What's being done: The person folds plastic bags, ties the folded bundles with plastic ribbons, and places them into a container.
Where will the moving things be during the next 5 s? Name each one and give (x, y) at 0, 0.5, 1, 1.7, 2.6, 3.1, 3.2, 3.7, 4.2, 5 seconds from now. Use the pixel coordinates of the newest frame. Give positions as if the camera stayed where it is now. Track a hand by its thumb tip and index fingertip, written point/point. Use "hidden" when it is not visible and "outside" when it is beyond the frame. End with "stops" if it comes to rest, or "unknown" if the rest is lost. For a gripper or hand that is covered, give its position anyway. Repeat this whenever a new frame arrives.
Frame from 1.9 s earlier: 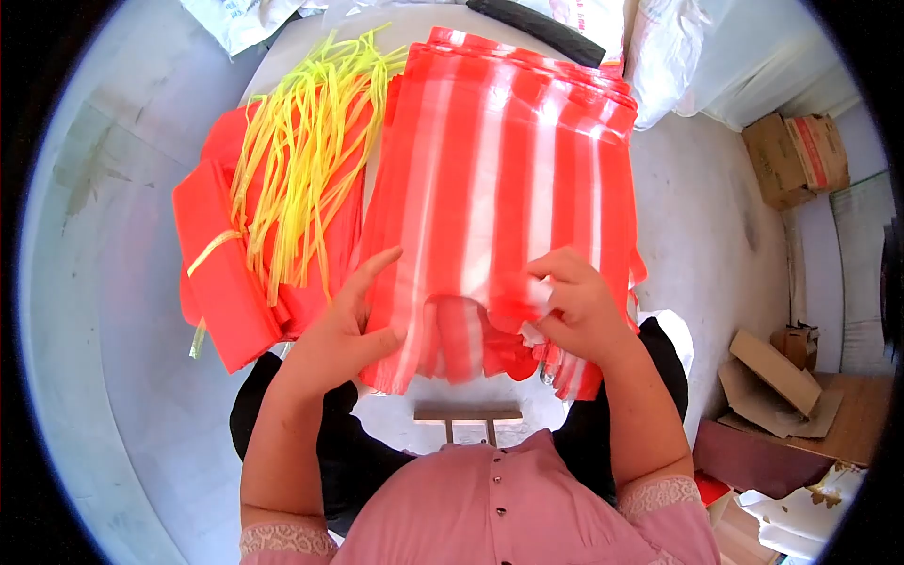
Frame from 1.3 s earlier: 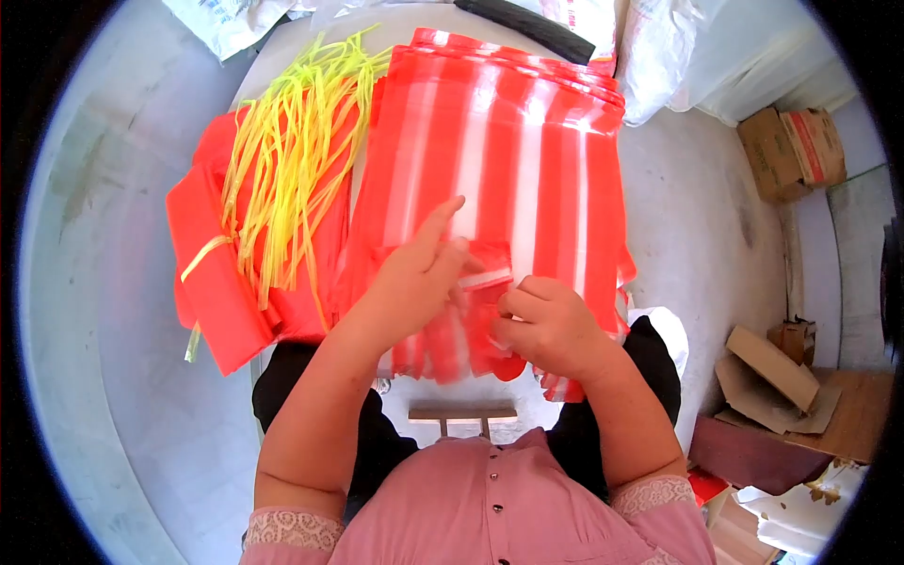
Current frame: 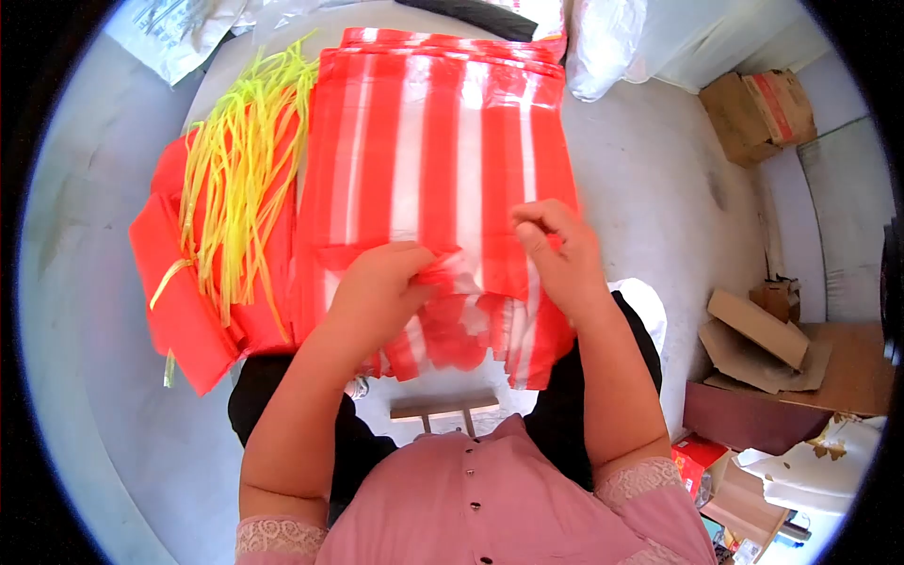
red-and-white striped plastic bag bundle: (435, 172) (454, 179) (458, 180) (437, 174) (437, 171) (438, 171) (439, 171) (438, 165) (440, 166) (436, 159)
left hand: (433, 286)/(429, 270) (425, 262)/(432, 246) (427, 283)/(438, 263) (417, 322)/(436, 305) (426, 314)/(445, 301) (420, 292)/(440, 279) (426, 287)/(443, 272) (437, 270)/(439, 244) (431, 280)/(436, 252) (364, 277)/(378, 253)
right hand: (520, 225)/(517, 215) (575, 247)/(573, 209) (598, 340)/(529, 318) (499, 259)/(461, 230) (449, 271)/(430, 230) (445, 267)/(432, 225) (448, 265)/(432, 225) (465, 297)/(457, 291) (464, 295)/(450, 274) (485, 279)/(456, 252)

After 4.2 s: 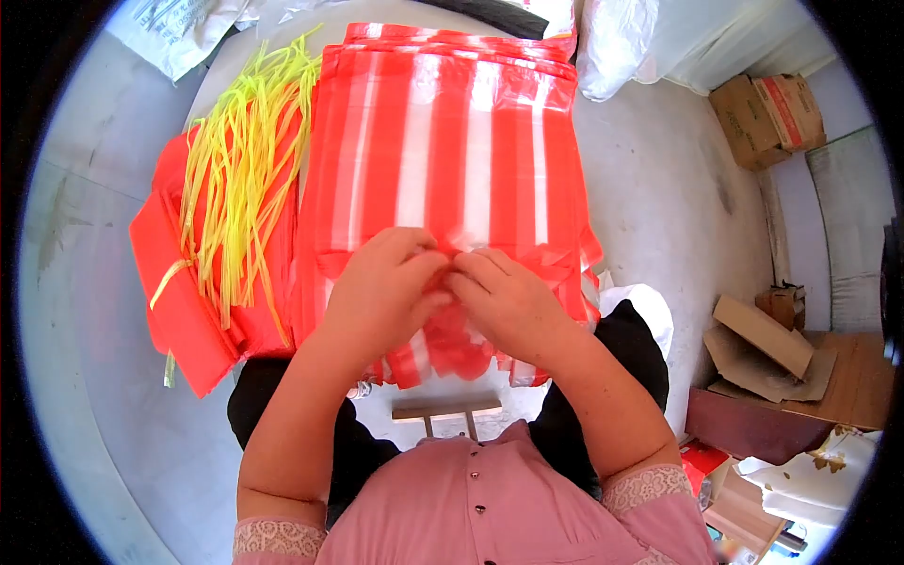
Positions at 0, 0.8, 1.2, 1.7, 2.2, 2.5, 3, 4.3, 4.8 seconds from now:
red-and-white striped plastic bag bundle: (446, 169) (442, 161) (436, 213) (437, 211) (444, 206) (444, 204) (445, 202) (443, 220) (442, 229)
left hand: (435, 288)/(441, 260) (366, 284)/(381, 259) (357, 318)/(352, 300) (360, 265)/(349, 270) (325, 278)/(320, 269) (333, 286)/(337, 273) (327, 310)/(338, 252) (320, 221)/(311, 230) (324, 226)/(311, 234)
right hand: (470, 305)/(456, 282) (492, 288)/(462, 260) (493, 282)/(492, 276) (534, 266)/(529, 230) (550, 258)/(542, 261) (545, 279)/(538, 258) (569, 280)/(542, 240) (557, 235)/(549, 219) (558, 236)/(549, 215)

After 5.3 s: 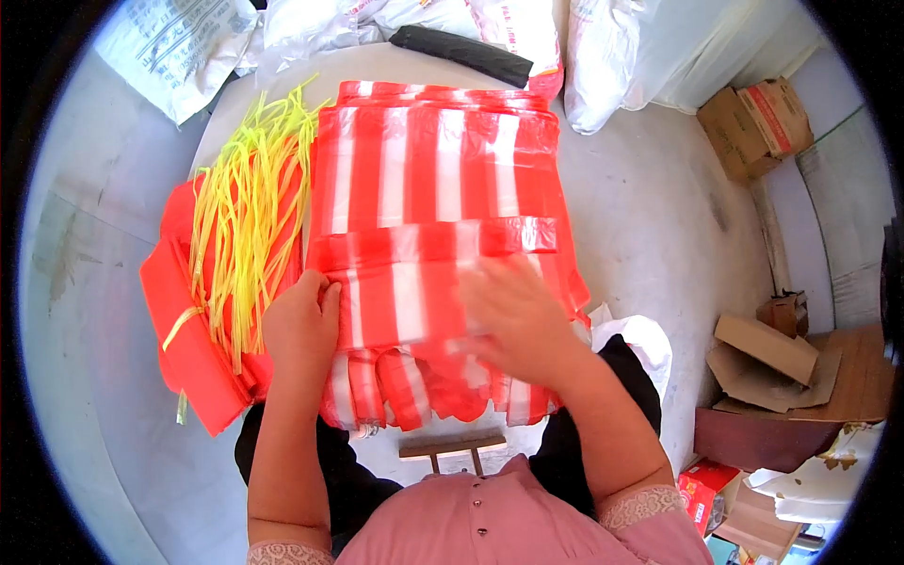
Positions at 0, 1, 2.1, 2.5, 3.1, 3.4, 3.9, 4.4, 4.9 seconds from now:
red-and-white striped plastic bag bundle: (438, 282) (442, 275) (445, 275) (442, 267) (505, 282) (507, 284) (512, 285) (508, 291) (504, 280)
left hand: (334, 290)/(318, 291) (334, 337)/(362, 294) (405, 308)/(424, 262) (364, 289)/(377, 257) (487, 358)/(458, 307) (490, 365)/(455, 300) (491, 371)/(481, 299) (507, 379)/(521, 342) (288, 307)/(275, 294)
right hand: (470, 338)/(463, 280) (551, 309)/(524, 274) (487, 297)/(466, 260) (550, 278)/(539, 243) (561, 238)/(576, 208) (533, 261)/(539, 223) (542, 254)/(572, 199) (500, 296)/(549, 219) (501, 299)/(537, 217)

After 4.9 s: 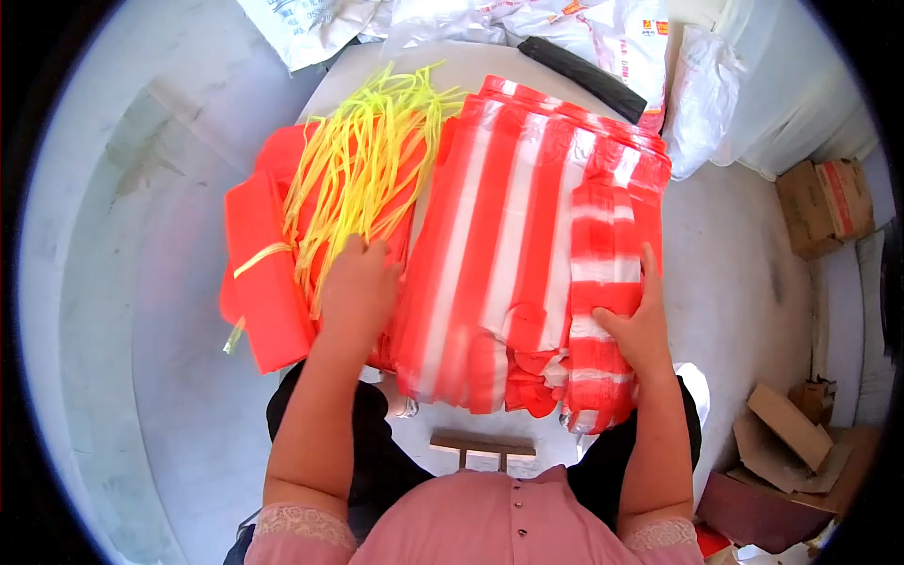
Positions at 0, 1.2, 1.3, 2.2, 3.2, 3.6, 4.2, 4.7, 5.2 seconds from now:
red-and-white striped plastic bag bundle: (605, 294) (602, 295) (605, 299) (603, 305) (606, 311) (611, 311) (616, 310) (610, 310) (607, 309)
yellow plastic ribbon: hidden (540, 270) (550, 273) (594, 299) (578, 281) (582, 282) (597, 289) (607, 298) (603, 296)
left hand: (396, 267)/(383, 252) (580, 292)/(593, 304) (593, 326)/(578, 301) (584, 335)/(582, 280) (559, 310)/(564, 287) (543, 293)/(543, 285) (592, 304)/(598, 285) (598, 304)/(598, 296) (588, 293)/(584, 287)
right hand: (599, 310)/(643, 246) (604, 307)/(647, 251) (607, 311)/(650, 255) (672, 320)/(672, 328) (594, 292)/(583, 277) (584, 305)/(578, 280) (599, 299)/(595, 293) (617, 295)/(614, 294) (611, 302)/(609, 294)

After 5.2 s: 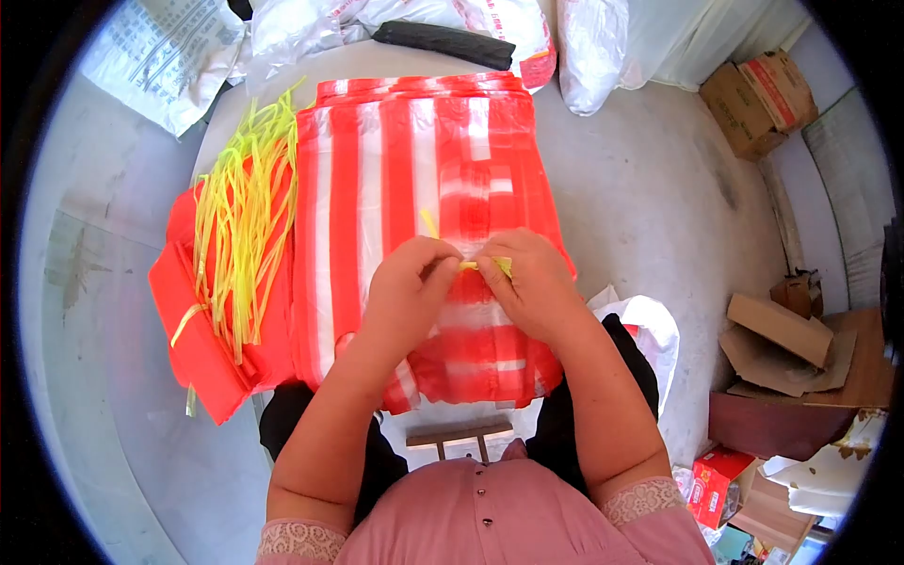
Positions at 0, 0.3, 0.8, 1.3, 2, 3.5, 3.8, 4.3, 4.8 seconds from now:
red-and-white striped plastic bag bundle: (480, 277) (477, 276) (489, 281) (490, 284) (480, 282) (477, 284) (476, 281) (443, 285) (469, 282)
yellow plastic ribbon: (470, 264) (474, 264) (477, 276) (471, 275) (469, 270) (476, 278) (472, 278) (442, 281) (468, 276)
left hand: (452, 266)/(448, 261) (442, 266)/(424, 275) (464, 282)/(445, 293) (469, 285)/(465, 292) (462, 275)/(463, 278) (447, 272)/(444, 278) (430, 269)/(422, 255) (427, 290)/(441, 280) (463, 300)/(452, 275)
right hand: (478, 269)/(480, 260) (505, 258)/(503, 249) (486, 268)/(490, 279) (469, 284)/(486, 285) (477, 284)/(483, 277) (496, 288)/(492, 260) (511, 275)/(514, 244) (519, 270)/(493, 228) (487, 282)/(487, 241)

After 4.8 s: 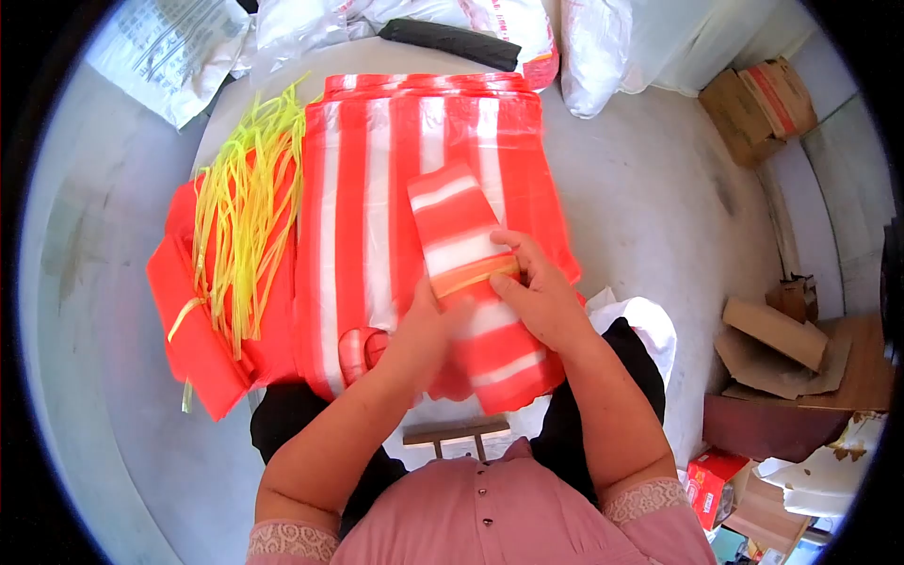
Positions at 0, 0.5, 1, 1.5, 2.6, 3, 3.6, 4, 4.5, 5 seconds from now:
red-and-white striped plastic bag bundle: (476, 280) (507, 265) (594, 244) (715, 286) (616, 369) (615, 369) (619, 369) (620, 365) hidden hidden
yellow plastic ribbon: (475, 274) (507, 256) (596, 233) (722, 274) (617, 366) (616, 366) (619, 367) (619, 368) hidden hidden
left hand: (470, 297)/(457, 272) (509, 336)/(496, 299) (412, 267)/(406, 216) (410, 260)/(409, 215) (412, 256)/(399, 210) (419, 258)/(405, 211) (424, 259)/(408, 212) (405, 260)/(406, 215) (349, 276)/(353, 235) (359, 269)/(357, 223)
right hand: (494, 279)/(495, 239) (524, 306)/(515, 259) (608, 273)/(601, 232) (726, 322)/(734, 282) (613, 387)/(618, 370) (614, 384)/(620, 367) (603, 398)/(612, 373) (598, 397)/(602, 380) (623, 278)/(639, 233) (436, 299)/(429, 254)

